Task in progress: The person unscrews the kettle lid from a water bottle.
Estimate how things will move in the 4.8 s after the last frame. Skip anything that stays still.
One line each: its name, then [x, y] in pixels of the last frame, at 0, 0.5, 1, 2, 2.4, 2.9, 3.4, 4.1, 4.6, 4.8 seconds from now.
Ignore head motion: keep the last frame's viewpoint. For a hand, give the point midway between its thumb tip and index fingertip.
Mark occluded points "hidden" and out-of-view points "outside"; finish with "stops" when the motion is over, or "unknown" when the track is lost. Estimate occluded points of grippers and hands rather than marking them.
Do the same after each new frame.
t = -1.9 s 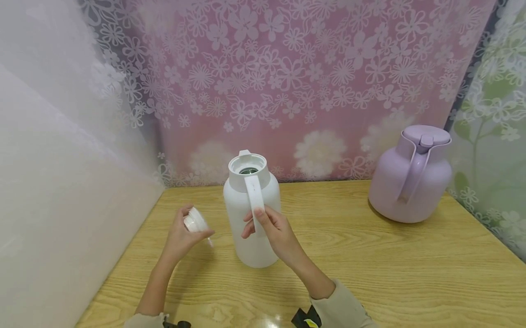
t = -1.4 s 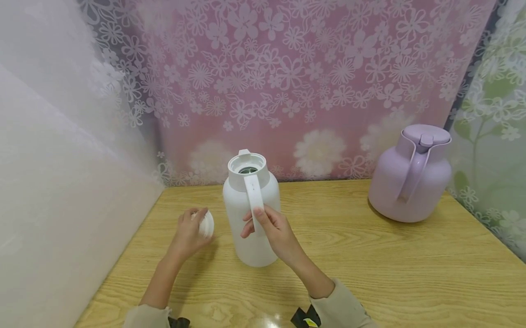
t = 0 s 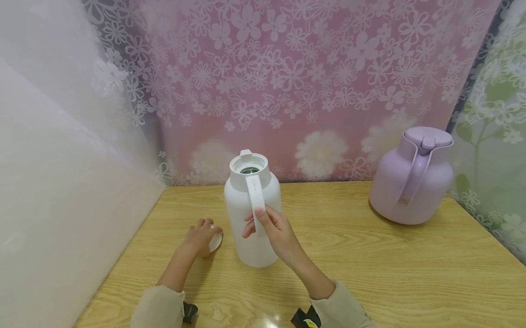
left hand: [221, 239] [228, 234] [227, 232] [217, 201] [229, 179] [307, 176] [353, 173] [377, 166] [384, 171] [390, 171]
right hand: [257, 216] [257, 215] [257, 215] [258, 213] [289, 202] [376, 180] [454, 172] [459, 176] [451, 177] [449, 178]

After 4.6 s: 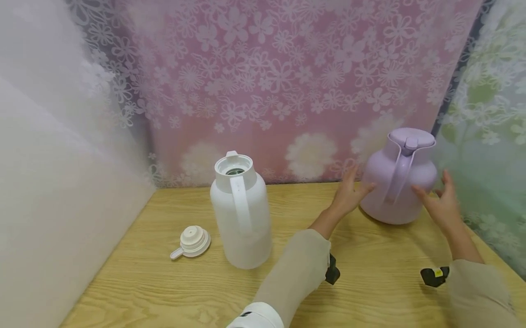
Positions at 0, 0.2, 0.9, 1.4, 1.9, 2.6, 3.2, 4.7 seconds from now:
purple thermos jug: [399, 183] [399, 183] [399, 183] [399, 184] [399, 185] [394, 184] [386, 182] [356, 194]
purple thermos lid: [412, 138] [412, 138] [410, 138] [411, 139] [412, 141] [406, 135] [397, 128] [367, 141]
left hand: [370, 172] [377, 172] [379, 176] [379, 178] [379, 177] [374, 177] [366, 175] [341, 191]

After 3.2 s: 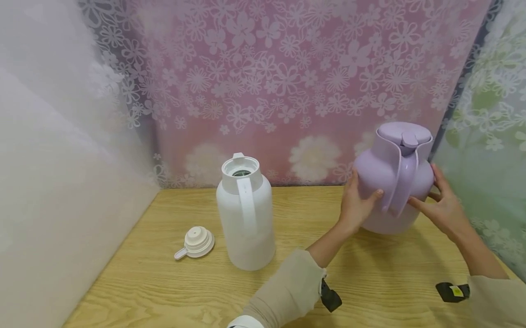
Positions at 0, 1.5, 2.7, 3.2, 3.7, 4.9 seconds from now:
purple thermos jug: [393, 186] [365, 196] [358, 215] [357, 218] [357, 218] hidden
purple thermos lid: [404, 133] [377, 144] [367, 166] [366, 170] [367, 170] [373, 172]
left hand: [371, 179] [346, 194] [344, 214] [343, 218] [342, 218] [389, 168]
right hand: [425, 180] [398, 193] [391, 212] stops

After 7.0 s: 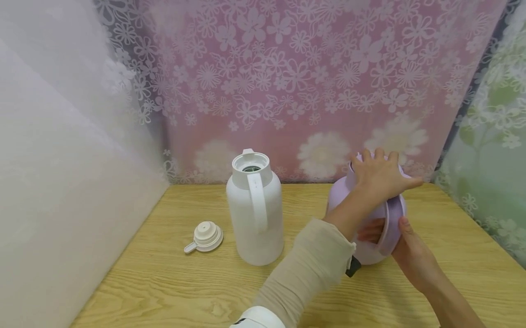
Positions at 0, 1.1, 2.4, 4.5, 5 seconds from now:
left hand: [415, 169] [408, 172] [406, 157] [404, 162] [415, 165]

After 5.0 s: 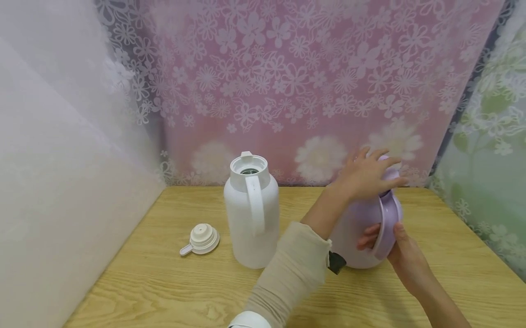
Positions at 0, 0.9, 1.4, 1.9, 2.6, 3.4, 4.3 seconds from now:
left hand: [410, 170] [405, 172] [403, 171] [400, 166] [399, 174] [402, 172] [396, 175]

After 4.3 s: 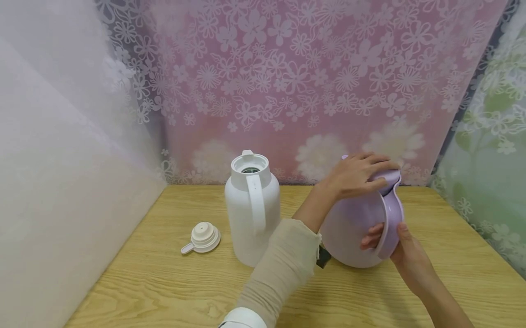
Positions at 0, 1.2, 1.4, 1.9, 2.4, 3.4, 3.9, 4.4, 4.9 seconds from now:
left hand: [398, 173] [404, 170] [404, 167] [397, 163] [404, 173] [402, 164] [401, 157] [397, 169] [399, 166]

